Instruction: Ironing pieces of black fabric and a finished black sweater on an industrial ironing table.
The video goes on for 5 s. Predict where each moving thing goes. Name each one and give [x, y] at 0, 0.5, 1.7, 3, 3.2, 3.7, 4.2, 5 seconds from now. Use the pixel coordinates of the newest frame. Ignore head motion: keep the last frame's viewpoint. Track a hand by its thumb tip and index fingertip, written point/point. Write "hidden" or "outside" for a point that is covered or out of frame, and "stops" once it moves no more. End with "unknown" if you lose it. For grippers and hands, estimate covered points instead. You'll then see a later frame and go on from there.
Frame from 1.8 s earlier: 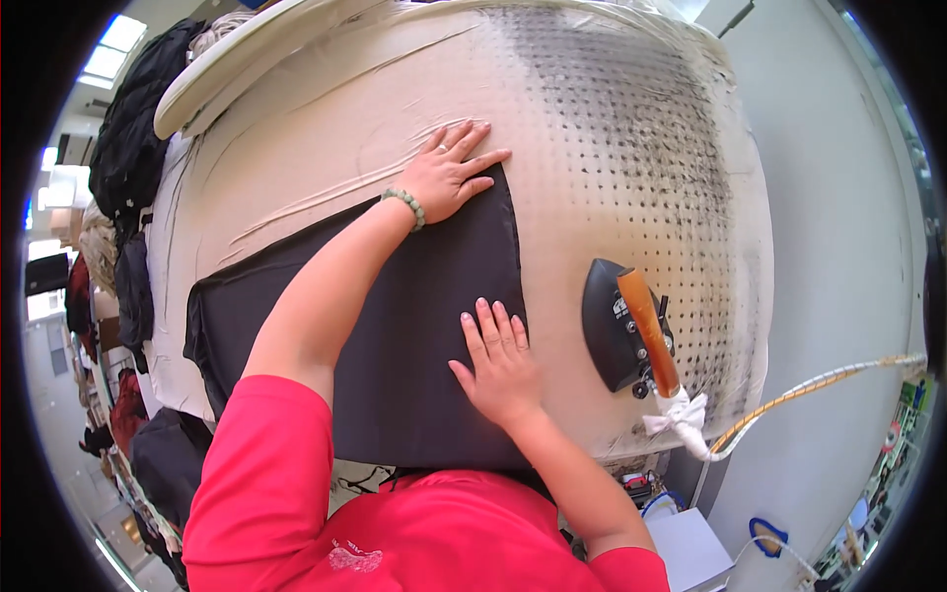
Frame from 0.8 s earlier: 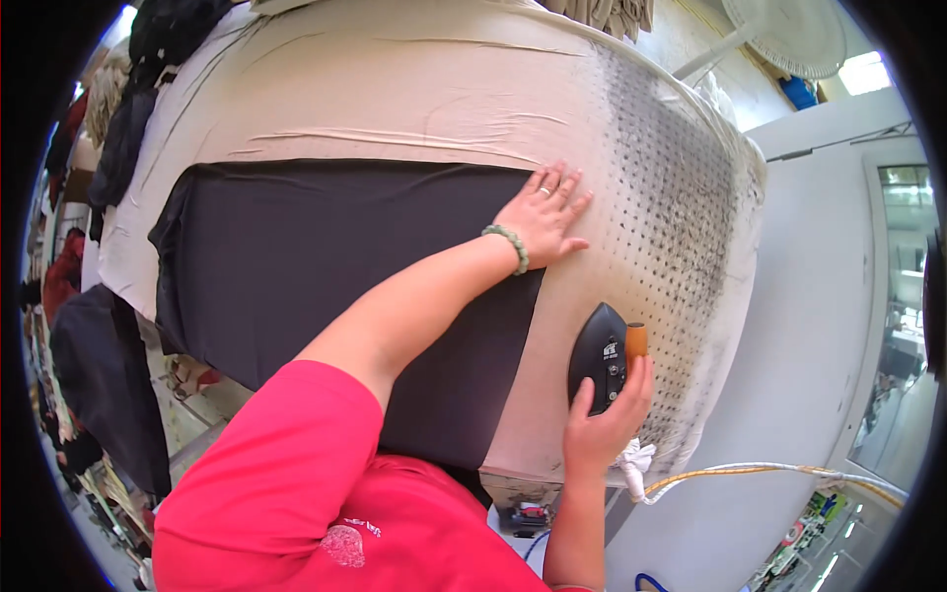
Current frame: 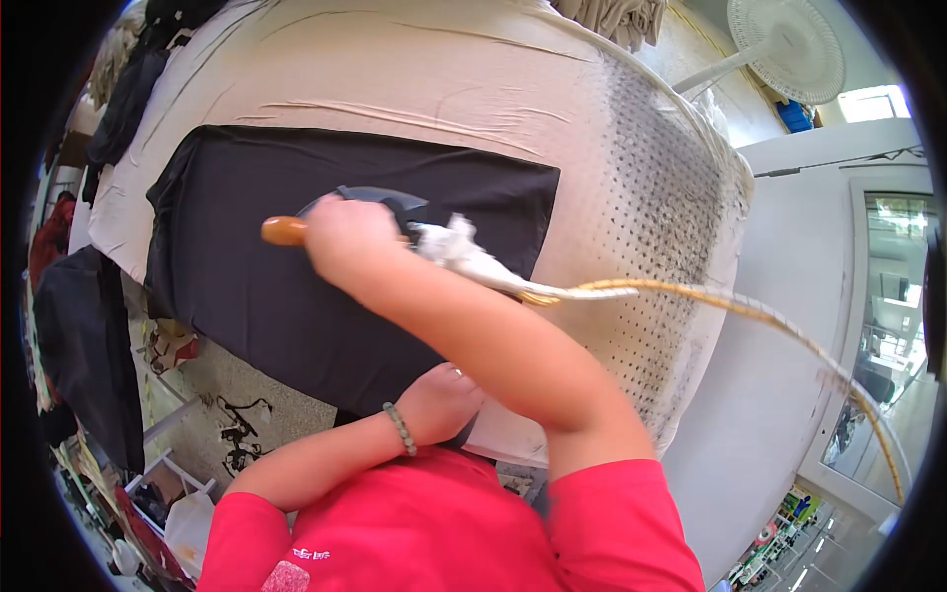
long black fabric garment: [337, 289] [337, 289] [337, 289] [337, 289] [337, 289] [337, 289] [337, 289] [278, 240]
steam iron with wooden handle: [355, 222] [480, 202] [538, 268] [559, 276] [524, 336] [491, 361] [575, 330] [507, 267]
left hand: [481, 403]/[487, 386] [497, 400]/[502, 390] [475, 431]/[475, 431] [471, 425]/[500, 386] [465, 311]/[475, 260] [540, 231]/[554, 159] [488, 389]/[510, 326] [157, 183]/[174, 184]
right hand: [324, 238]/[337, 228] [489, 191]/[495, 190] [558, 267]/[562, 251] [575, 274]/[593, 257] [535, 357]/[551, 323] [483, 395]/[508, 356] [573, 324]/[603, 316] [524, 224]/[522, 267]

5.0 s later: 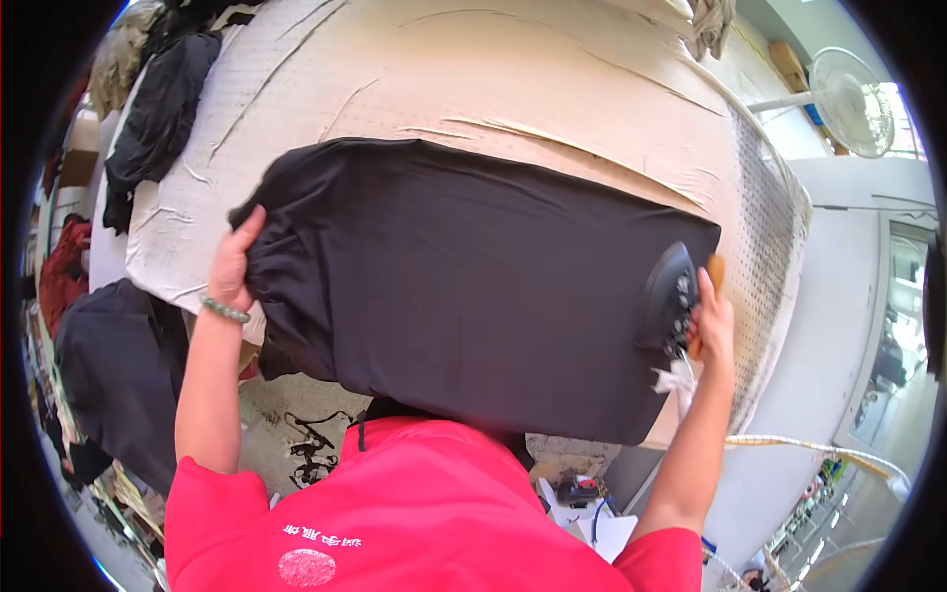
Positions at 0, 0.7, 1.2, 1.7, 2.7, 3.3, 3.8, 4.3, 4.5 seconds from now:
long black fabric garment: [473, 281] [428, 292] [425, 289] [450, 294] [545, 299] [530, 315] [520, 386] [446, 556] [476, 477]
steam iron with wooden handle: [676, 300] [470, 275] [501, 267] [576, 266] [731, 365] stops
left hand: [263, 208]/[285, 207] [216, 202]/[242, 199] [146, 198]/[178, 181] [214, 209]/[214, 192] [193, 243]/[204, 228] [185, 301]/[204, 285] [125, 330]/[151, 305] [99, 372]/[102, 349] [121, 294]/[127, 275]
right hand: [703, 273]/[698, 306] [456, 298]/[496, 275] [487, 282]/[500, 301] [565, 275]/[587, 275] [654, 367]/[659, 370] [661, 306]/[669, 326] [780, 355]/[765, 345] [785, 518]/[780, 504] [780, 445]/[772, 431]

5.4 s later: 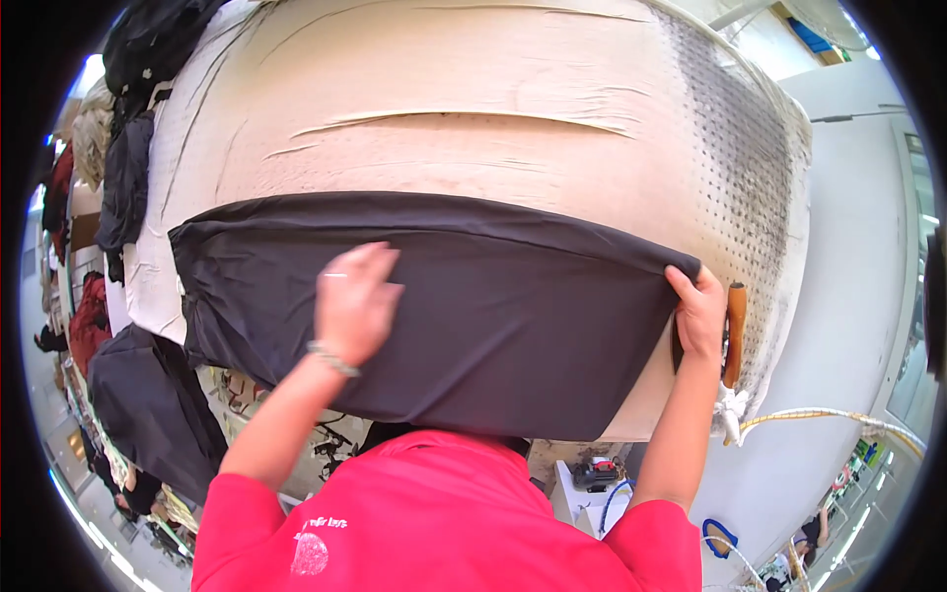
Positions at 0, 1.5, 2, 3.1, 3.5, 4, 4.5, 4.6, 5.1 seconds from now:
long black fabric garment: [436, 311] [367, 304] [367, 304] [367, 304] [367, 304] [367, 304] [367, 304] [367, 304] [346, 297]
left hand: [392, 289]/[391, 256] [273, 228]/[257, 198] [269, 235]/[256, 202] [274, 241]/[259, 205] [278, 230]/[264, 195] [273, 234]/[261, 200] [268, 220]/[256, 191] [274, 214]/[260, 190] [194, 236]/[198, 244]
right hand: [669, 270]/[665, 257] outside outside outside outside outside [474, 242]/[471, 186] [479, 311]/[474, 261] [499, 277]/[536, 249]

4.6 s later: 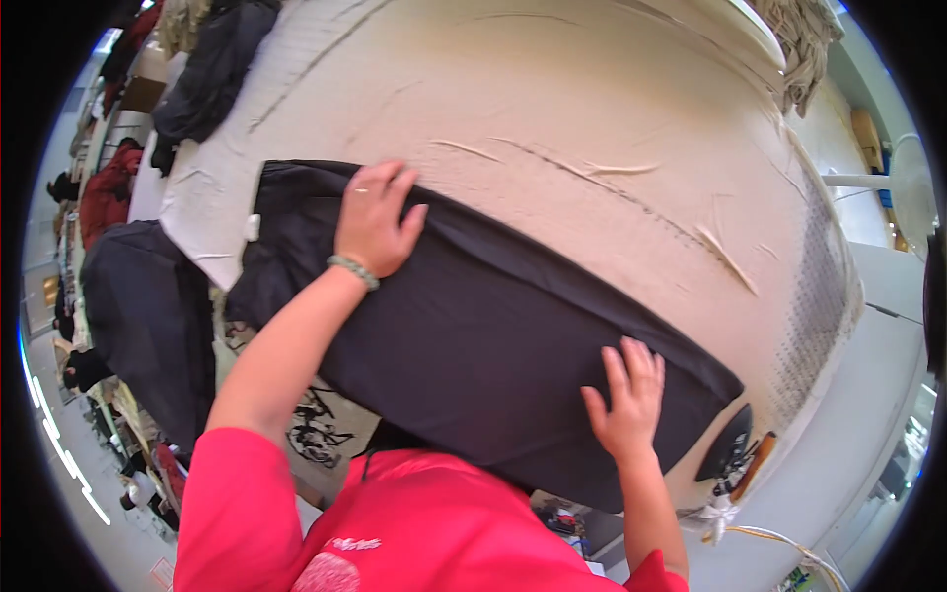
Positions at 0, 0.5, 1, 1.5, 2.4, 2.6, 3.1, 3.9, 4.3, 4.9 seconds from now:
long black fabric garment: [473, 340] [441, 314] [489, 331] [516, 365] [516, 365] [516, 365] [516, 365] [516, 365] [469, 328] [439, 331]
steam iron with wooden handle: [735, 451] [735, 451] [735, 451] [735, 451] [733, 445] [695, 442] [715, 429] [612, 339] [620, 394] [375, 211]
left hand: [416, 206]/[411, 171] [290, 175]/[287, 183] [313, 185]/[307, 155] [446, 289]/[454, 241] [703, 390]/[728, 379] [714, 374]/[739, 359] [630, 409]/[671, 377] [271, 159]/[258, 152] [285, 167]/[298, 168] [296, 151]/[309, 162]
right hand: [588, 390]/[609, 351] [605, 359]/[649, 351] [345, 215]/[375, 169] [677, 386]/[715, 371] [734, 443]/[740, 441] [693, 458]/[708, 429] [724, 439]/[734, 417] [639, 347]/[651, 329] [642, 396]/[663, 383] [398, 228]/[415, 225]

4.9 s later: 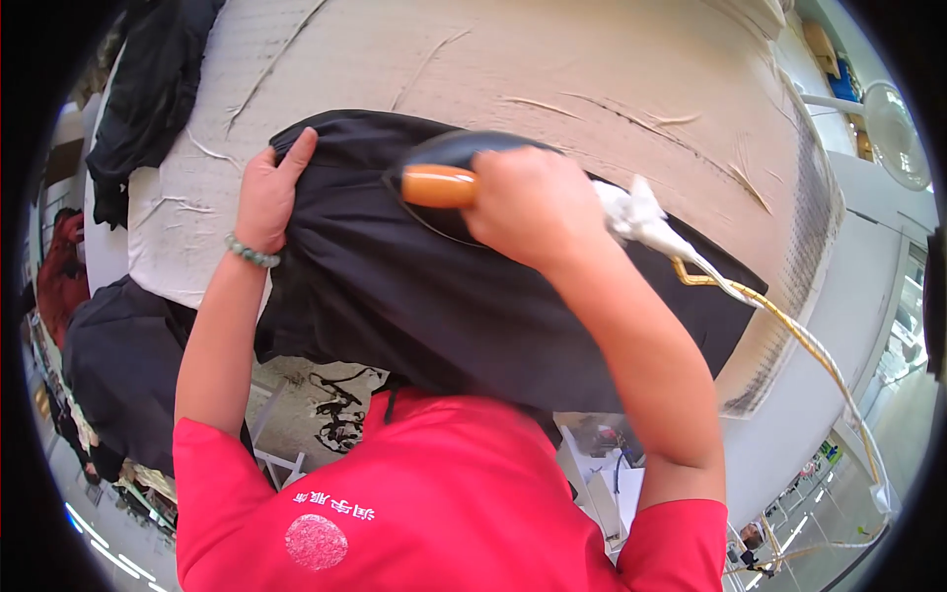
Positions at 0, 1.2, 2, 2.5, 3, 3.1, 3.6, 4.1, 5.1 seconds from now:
long black fabric garment: [473, 289] [463, 265] [522, 282] [592, 296] [590, 293] [593, 294] [624, 327] [623, 364] [627, 375]
steam iron with wooden handle: [462, 185] [599, 242] [668, 267] [747, 355] [761, 354] stops
left hand: [308, 131]/[319, 142] [302, 171]/[314, 160] [231, 163]/[278, 147] [259, 234]/[265, 208] [246, 321]/[236, 286] [243, 333]/[234, 297] [214, 311]/[210, 288] [205, 341]/[202, 329] [190, 285]/[192, 275]
right hand: [482, 200]/[495, 192] [619, 248]/[657, 225] [655, 259]/[672, 266] [748, 335]/[751, 345] [719, 283]/[731, 282] [716, 283]/[724, 285] [747, 321]/[743, 326] [761, 348]/[759, 340] [757, 345]/[753, 339]

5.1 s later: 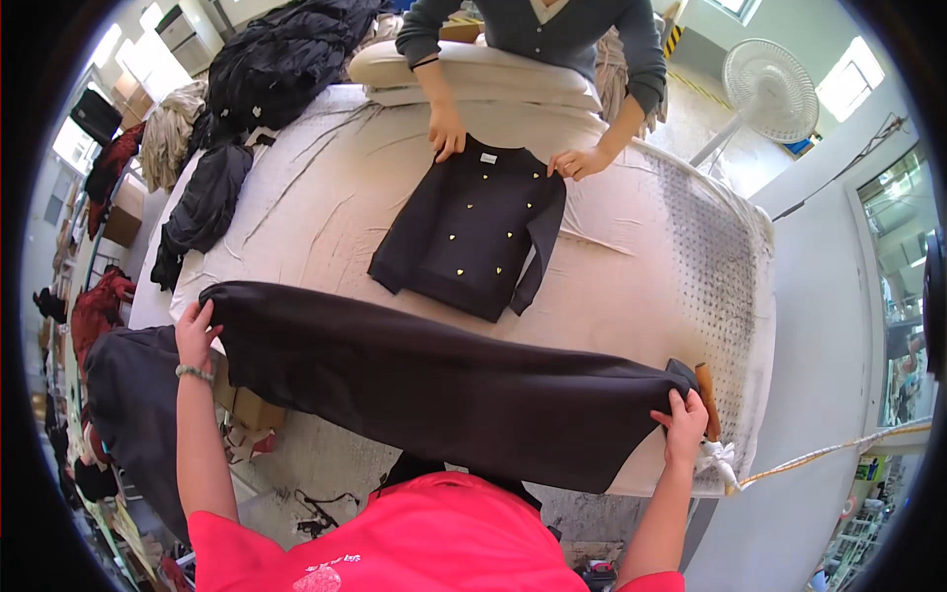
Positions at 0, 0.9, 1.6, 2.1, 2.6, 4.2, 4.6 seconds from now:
long black fabric garment: [436, 392] [417, 383] [409, 360] stops
left hand: [206, 304]/[208, 302] [240, 321]/[229, 326] [318, 245]/[305, 230] stops
right hand: [674, 390]/[669, 386] [653, 448]/[653, 448] [607, 369]/[642, 346] unknown

